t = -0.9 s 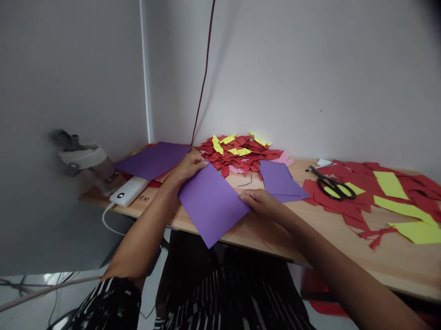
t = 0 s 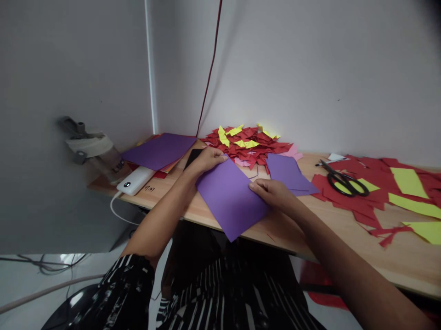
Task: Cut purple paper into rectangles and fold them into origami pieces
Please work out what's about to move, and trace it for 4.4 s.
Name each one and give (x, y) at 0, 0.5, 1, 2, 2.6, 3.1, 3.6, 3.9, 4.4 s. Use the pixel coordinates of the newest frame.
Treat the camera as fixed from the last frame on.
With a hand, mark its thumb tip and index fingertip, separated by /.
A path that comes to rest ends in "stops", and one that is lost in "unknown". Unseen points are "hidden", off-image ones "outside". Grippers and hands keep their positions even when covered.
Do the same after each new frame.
purple paper sheet: (232, 197) (238, 203) (244, 206) (248, 184) (231, 178) stops
black scissors: (342, 181) (342, 181) (342, 181) (342, 181) (339, 177) (359, 160) (293, 246) (293, 253) (289, 249)
left hand: (229, 158)/(219, 163) (239, 159)/(231, 164) (229, 148)/(226, 155) (228, 178)/(231, 172) (216, 175)/(217, 169) (214, 175)/(215, 169) (212, 176)/(211, 169) stops
right hand: (250, 185)/(263, 194) (252, 182)/(264, 192) (257, 177)/(271, 188) (279, 161)/(275, 178) (340, 185)/(348, 190) (328, 168)/(329, 170) (328, 237)/(265, 259) (325, 242)/(263, 268) (318, 234)/(259, 260)

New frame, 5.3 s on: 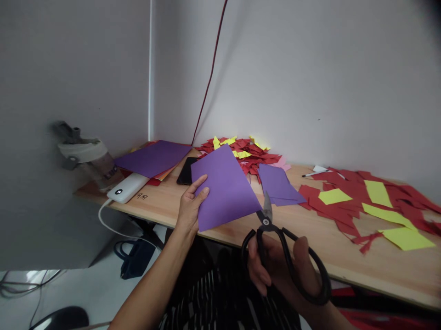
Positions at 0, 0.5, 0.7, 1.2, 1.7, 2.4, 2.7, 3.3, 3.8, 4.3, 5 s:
purple paper sheet: (224, 188) (224, 190) (224, 190) (226, 192) (227, 193) (229, 197) (228, 196) (229, 198) (228, 197) stops
black scissors: (278, 248) (281, 253) (281, 254) (278, 253) (280, 251) (279, 249) (280, 247) (283, 245) (282, 245) (286, 250) (286, 251)
left hand: (211, 188)/(205, 177) (211, 190)/(205, 177) (211, 189)/(205, 177) (213, 193)/(208, 178) (214, 195)/(208, 181) (215, 197)/(210, 182) (215, 196)/(209, 181) (216, 198)/(211, 182) (215, 199)/(209, 183) stops
right hand: (304, 235)/(253, 259) (291, 241)/(258, 269) (285, 240)/(258, 271) (297, 238)/(254, 262) (284, 234)/(259, 264) (288, 232)/(252, 256) (284, 227)/(257, 260) (284, 227)/(248, 251) (285, 229)/(249, 253) (288, 237)/(249, 250) (274, 234)/(263, 258)

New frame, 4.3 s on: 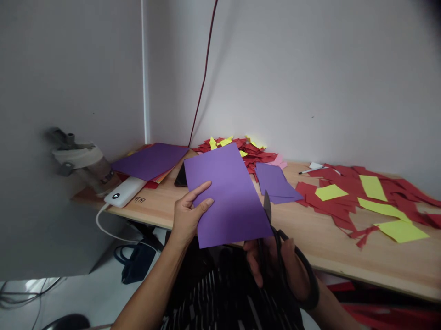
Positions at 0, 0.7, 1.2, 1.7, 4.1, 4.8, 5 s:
purple paper sheet: (226, 195) (225, 195) (231, 204) (232, 205) (238, 219) stops
black scissors: (282, 248) (282, 249) (284, 236) (285, 238) (281, 228) stops
left hand: (213, 200)/(206, 183) (211, 203)/(206, 186) (216, 205)/(211, 189) (218, 208)/(212, 191) (223, 220)/(219, 202) stops
right hand: (284, 235)/(247, 249) (271, 232)/(261, 257) (291, 220)/(264, 262) (285, 222)/(274, 268) (279, 215)/(247, 223) (278, 213)/(245, 217) (280, 213)/(244, 216)

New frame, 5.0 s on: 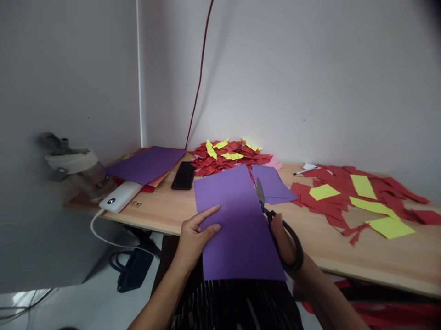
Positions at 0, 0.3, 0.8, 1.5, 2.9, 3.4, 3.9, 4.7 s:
black scissors: (276, 225) (274, 221) (275, 222) (274, 217) hidden (272, 217) stops
right hand: (275, 213)/(241, 218) (271, 208)/(244, 213) (271, 209)/(242, 215) (270, 204)/(240, 214) unknown

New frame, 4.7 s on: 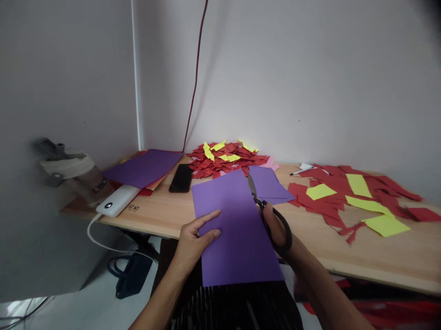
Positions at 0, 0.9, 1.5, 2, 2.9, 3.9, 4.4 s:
purple paper sheet: (234, 227) (233, 226) (227, 217) (218, 212) (221, 219) (220, 223) (220, 223)
black scissors: (268, 215) (265, 212) (262, 205) (253, 204) (255, 209) stops
left hand: (221, 230)/(218, 212) (220, 228)/(218, 211) (214, 222)/(214, 209) (199, 180)/(202, 162) (228, 168)/(223, 179) (228, 175)/(224, 184) (229, 178)/(226, 186)
right hand: (266, 202)/(237, 209) (260, 200)/(238, 216) (256, 194)/(239, 215) (248, 193)/(240, 212) (249, 201)/(241, 219) (251, 202)/(234, 218) (247, 202)/(242, 226)

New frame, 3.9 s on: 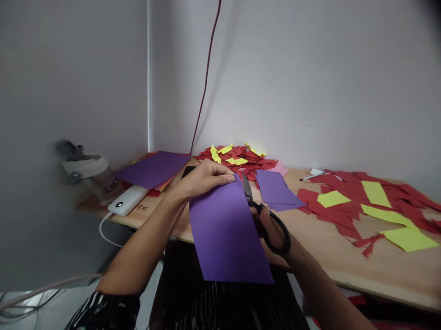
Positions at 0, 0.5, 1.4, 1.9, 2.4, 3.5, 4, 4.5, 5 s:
purple paper sheet: (227, 226) (227, 227) (229, 214) (234, 213) (237, 195) (238, 191) (241, 201) stops
black scissors: (263, 216) (263, 215) (353, 211) (352, 219) stops
left hand: (236, 179)/(231, 188) (237, 182)/(234, 189) (233, 173)/(230, 180) (241, 169)/(236, 178) (213, 158)/(212, 153) (217, 191)/(218, 189) stops
right hand: (259, 207)/(241, 222) (255, 207)/(250, 231) (337, 208)/(364, 222) (271, 196)/(264, 195) (254, 184)/(265, 199) (252, 194)/(255, 197) (254, 190)/(250, 186) (252, 188)/(248, 188) (251, 189)/(251, 192)

